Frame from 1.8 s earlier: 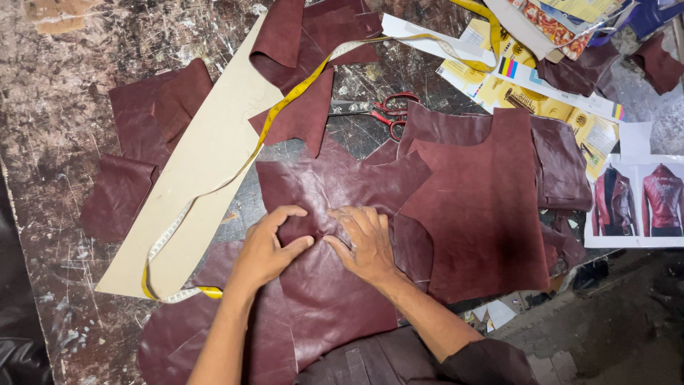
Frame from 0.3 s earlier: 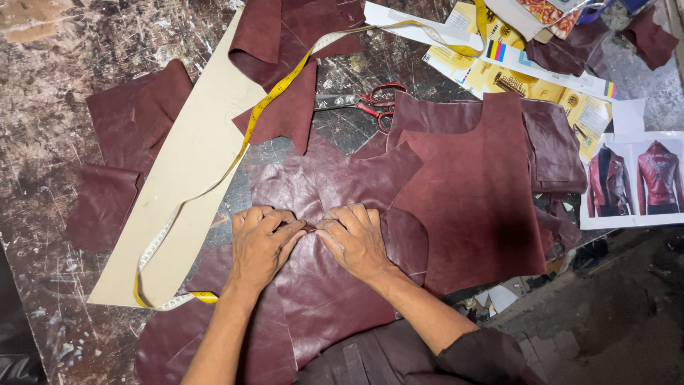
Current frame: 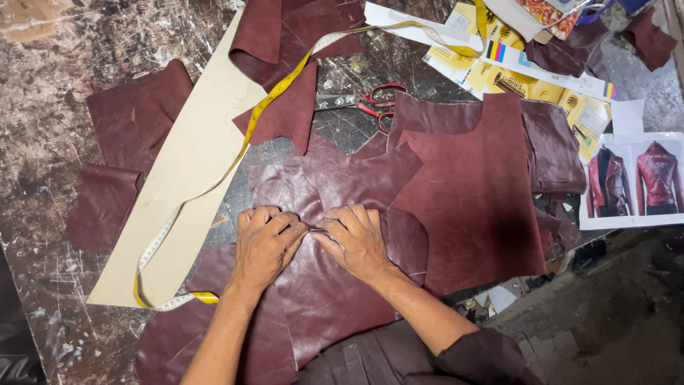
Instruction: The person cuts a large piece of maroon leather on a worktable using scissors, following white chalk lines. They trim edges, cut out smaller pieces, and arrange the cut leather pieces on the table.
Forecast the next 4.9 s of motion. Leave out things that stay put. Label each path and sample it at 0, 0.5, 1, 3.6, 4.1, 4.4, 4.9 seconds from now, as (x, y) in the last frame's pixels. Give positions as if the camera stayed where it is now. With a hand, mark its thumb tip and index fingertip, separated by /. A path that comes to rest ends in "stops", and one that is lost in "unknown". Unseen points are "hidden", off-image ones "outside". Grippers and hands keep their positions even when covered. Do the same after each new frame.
large maroon leather piece: (321, 244) (320, 244) (315, 245) (369, 185) stops
left hand: (304, 235)/(305, 226) (305, 233)/(305, 223) (263, 245)/(276, 229) unknown
right hand: (317, 238)/(320, 229) (315, 233)/(318, 226) (322, 235)/(315, 234) (593, 224)/(590, 206) (595, 223)/(589, 204) (593, 223)/(588, 206) (577, 222)/(573, 209)

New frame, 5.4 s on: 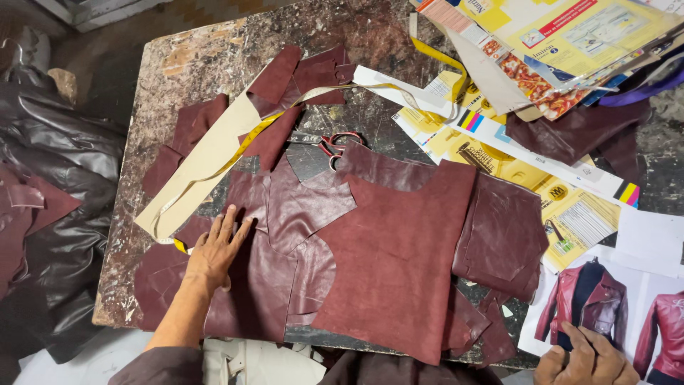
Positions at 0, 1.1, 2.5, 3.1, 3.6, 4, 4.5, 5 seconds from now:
large maroon leather piece: (265, 246) (265, 246) (260, 272) (253, 282) (232, 286) (154, 265) (156, 235) (156, 235)
left hand: (221, 283)/(247, 217) (300, 300)/(296, 257) (209, 301)/(200, 277) (181, 319)/(181, 314) (132, 329)/(126, 327) (70, 342)/(69, 345) (86, 266)/(80, 262) (180, 124)/(169, 124)
right hand: (565, 345)/(571, 330) (357, 298)/(352, 290) (303, 191)/(315, 179) (309, 186)/(323, 189) (276, 190)/(288, 188) (137, 147)/(148, 147) (205, 238)/(199, 221) (359, 266)/(367, 252)

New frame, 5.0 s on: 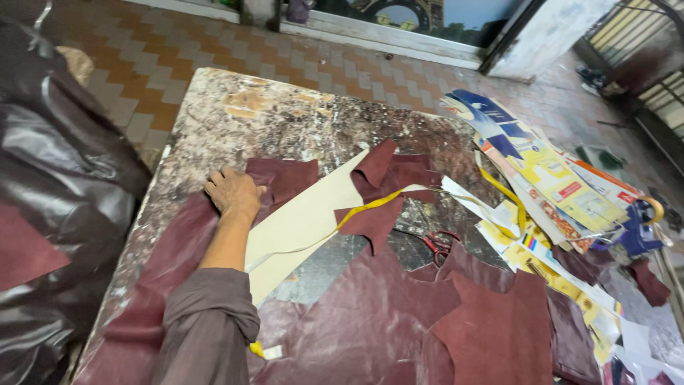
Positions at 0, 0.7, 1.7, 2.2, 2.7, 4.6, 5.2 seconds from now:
large maroon leather piece: (150, 289) (150, 289) (150, 289) (150, 289) (150, 289) (225, 281) (268, 380)
small rectangular maroon leather panel: (278, 182) (526, 272) (491, 354) (490, 358) (494, 351) stops
white chalk piece: hidden hidden hidden hidden hidden outside (492, 363)
left hand: (268, 180)/(245, 174) (571, 262)/(567, 232) outside outside/(487, 363) outside (299, 366)/(298, 340) outside
right hand: (450, 367)/(452, 352) (501, 365)/(476, 327) (533, 310)/(535, 289) (473, 336)/(478, 301) (470, 331)/(474, 297) outside (492, 371)/(493, 363)

